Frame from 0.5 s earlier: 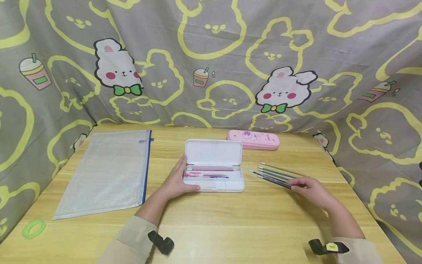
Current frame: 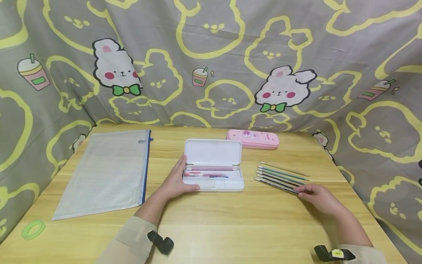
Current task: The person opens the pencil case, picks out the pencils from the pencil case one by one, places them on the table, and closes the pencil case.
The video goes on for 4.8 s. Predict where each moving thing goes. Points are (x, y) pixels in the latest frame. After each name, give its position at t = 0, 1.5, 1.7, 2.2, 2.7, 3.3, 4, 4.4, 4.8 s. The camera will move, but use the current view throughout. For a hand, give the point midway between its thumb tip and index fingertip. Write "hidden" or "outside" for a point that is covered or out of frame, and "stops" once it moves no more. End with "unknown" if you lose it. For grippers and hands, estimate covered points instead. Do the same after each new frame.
red striped pencil: (211, 169) (211, 169) (211, 169) (211, 169) (211, 169) (211, 172) (213, 169) (222, 170) (245, 172)
right hand: (297, 194) (275, 179) (261, 175) (235, 171) (228, 172) (227, 174) (228, 173) (242, 176) (266, 180)

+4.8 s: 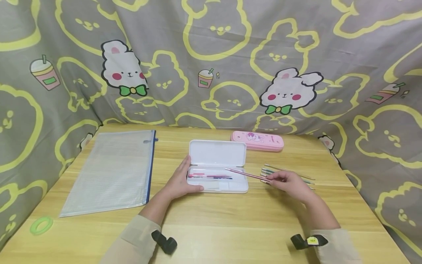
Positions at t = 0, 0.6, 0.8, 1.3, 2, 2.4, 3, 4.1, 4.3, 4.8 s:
red striped pencil: (249, 175) (276, 186) (282, 190) (286, 193) (286, 196) stops
right hand: (270, 182) (297, 195) (304, 199) (306, 205) (305, 206) (293, 190) (256, 158) (247, 154) (248, 162) (245, 182)

